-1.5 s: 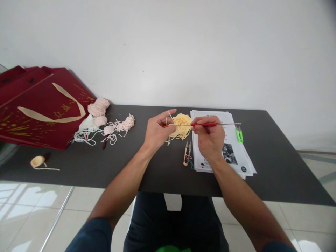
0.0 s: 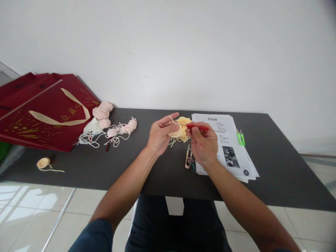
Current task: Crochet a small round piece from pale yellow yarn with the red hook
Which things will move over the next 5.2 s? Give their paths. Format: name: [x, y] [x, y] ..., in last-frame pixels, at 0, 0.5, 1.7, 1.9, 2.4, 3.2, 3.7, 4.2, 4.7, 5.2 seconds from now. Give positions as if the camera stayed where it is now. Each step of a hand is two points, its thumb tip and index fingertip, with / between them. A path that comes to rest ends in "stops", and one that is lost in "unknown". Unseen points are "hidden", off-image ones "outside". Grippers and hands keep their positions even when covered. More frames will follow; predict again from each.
red crochet hook: [197, 127] [205, 129] [194, 128] [197, 128] [203, 130] [204, 132] [197, 139] [198, 127] [200, 128] [204, 130]
left hand: [180, 126]/[178, 114] [176, 129]/[178, 116] [180, 128]/[178, 113] [178, 128]/[177, 114] [177, 126]/[174, 113] [177, 125]/[173, 115] stops
right hand: [192, 127]/[194, 125] [195, 129]/[199, 128] [190, 126]/[191, 125] [191, 126]/[193, 125] [195, 129]/[199, 128] [194, 129]/[198, 129] [188, 137]/[188, 135] [194, 125]/[196, 125] [194, 127]/[198, 125] [194, 130]/[198, 129]

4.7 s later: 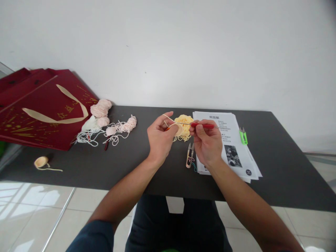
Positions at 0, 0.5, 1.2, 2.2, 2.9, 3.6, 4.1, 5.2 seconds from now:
red crochet hook: [203, 126] [206, 129] [205, 131] [197, 136] [196, 136] [201, 132] [210, 126] [197, 125]
left hand: [178, 124]/[173, 113] [178, 125]/[172, 112] [176, 125]/[173, 113] [171, 122]/[171, 116] [178, 121]/[173, 111] [178, 126]/[174, 111] [178, 129]/[180, 115] [180, 124]/[178, 114]
right hand: [196, 125]/[201, 124] [196, 128]/[200, 127] [194, 129]/[199, 128] [188, 132]/[188, 129] [186, 134]/[186, 130] [193, 130]/[195, 130] [198, 126]/[203, 125] [194, 124]/[196, 121]

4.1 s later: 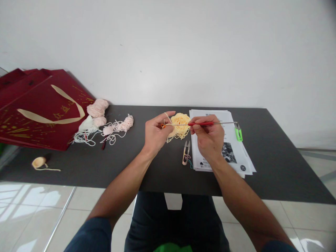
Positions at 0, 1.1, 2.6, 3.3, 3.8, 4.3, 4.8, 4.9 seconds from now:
red crochet hook: [203, 124] [192, 122] [201, 122] [198, 120] [188, 124] [196, 124] [200, 126] [199, 126]
small round pale yellow crochet piece: [172, 131] [173, 128] [167, 129] [163, 131] [172, 129] stops
left hand: [173, 127]/[175, 113] [175, 122]/[173, 112] [173, 124]/[173, 110] [170, 127]/[173, 120] [176, 125]/[173, 107] [174, 124]/[170, 107] stops
right hand: [192, 124]/[197, 123] [188, 121]/[190, 119] [194, 122]/[197, 122] [195, 122]/[197, 121] [186, 122]/[186, 121] [191, 122]/[194, 123] stops

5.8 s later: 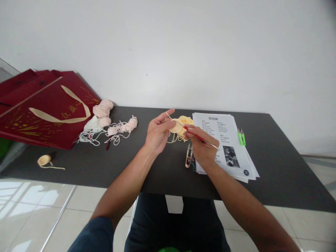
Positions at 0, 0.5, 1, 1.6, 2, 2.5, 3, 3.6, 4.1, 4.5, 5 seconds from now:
red crochet hook: [196, 136] [201, 133] [208, 128] [198, 125] [195, 137] [200, 126] [207, 128] [202, 125] [195, 127] [196, 126] [204, 130]
small round pale yellow crochet piece: [176, 126] [176, 131] [177, 132] [177, 130] [177, 128] [174, 130] [169, 132] [171, 133] [177, 131] stops
left hand: [177, 122]/[174, 110] [178, 127]/[176, 113] [178, 128]/[180, 118] [180, 125]/[180, 118] [179, 121]/[174, 111] [179, 124]/[178, 112] [175, 128]/[180, 118] [178, 129]/[179, 123] [181, 127]/[180, 114] [178, 126]/[180, 117] [176, 125]/[175, 115]
right hand: [187, 134]/[188, 130] [193, 131]/[195, 131] [198, 127]/[202, 127] [194, 123]/[195, 123] [187, 135]/[187, 129] [195, 125]/[197, 124] [198, 128]/[202, 127] [199, 127]/[201, 125] [192, 124]/[192, 124] [193, 125]/[194, 124] [196, 128]/[200, 128]

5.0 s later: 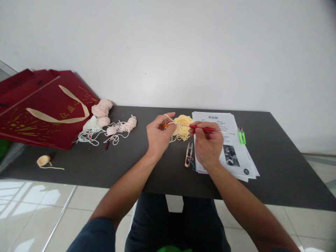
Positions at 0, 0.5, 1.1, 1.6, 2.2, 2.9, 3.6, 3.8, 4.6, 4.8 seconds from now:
red crochet hook: [204, 129] [202, 131] [192, 138] [204, 133] [208, 125] [197, 125] [195, 128] [199, 125] [204, 130] [204, 131]
small round pale yellow crochet piece: [175, 130] [175, 129] [176, 127] [178, 130] [175, 132] [176, 130] [175, 127] [173, 130] [167, 132] [166, 133]
left hand: [175, 124]/[175, 114] [173, 124]/[174, 115] [177, 122]/[174, 113] [180, 126]/[177, 115] [177, 128]/[179, 118] [178, 124]/[179, 117] [177, 122]/[175, 112] [179, 125]/[178, 114] [172, 129]/[178, 120] [171, 130]/[178, 123]
right hand: [196, 127]/[200, 127] [194, 129]/[197, 128] [183, 136]/[184, 132] [194, 130]/[195, 130] [199, 125]/[203, 124] [193, 122]/[195, 122] [190, 128]/[191, 124] [196, 125]/[199, 123] [194, 129]/[197, 129] [193, 130]/[197, 130]

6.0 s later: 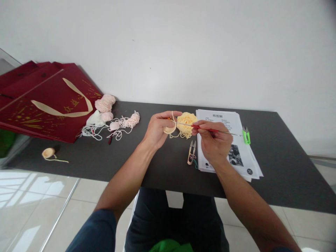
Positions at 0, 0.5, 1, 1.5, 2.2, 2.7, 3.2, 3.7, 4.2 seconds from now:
red crochet hook: [208, 130] [211, 127] [203, 121] [199, 122] [201, 114] [204, 120] [205, 121] stops
small round pale yellow crochet piece: [170, 127] [169, 129] [178, 127] [183, 128] [189, 120] [190, 123] [190, 121] [191, 123] [192, 123]
left hand: [176, 125]/[181, 114] [174, 127]/[183, 119] [185, 125]/[184, 118] [187, 125]/[185, 110] [194, 115]/[187, 106] [186, 115]/[189, 116] [194, 125]/[189, 114] [194, 126]/[192, 116] [192, 130]/[194, 116]
right hand: [198, 129]/[202, 127] [200, 128]/[205, 126] [201, 121]/[203, 121] [197, 121]/[198, 120] [196, 113]/[201, 114] [195, 120]/[200, 118] [195, 120]/[200, 120] [198, 119]/[202, 119] [198, 119]/[202, 119]

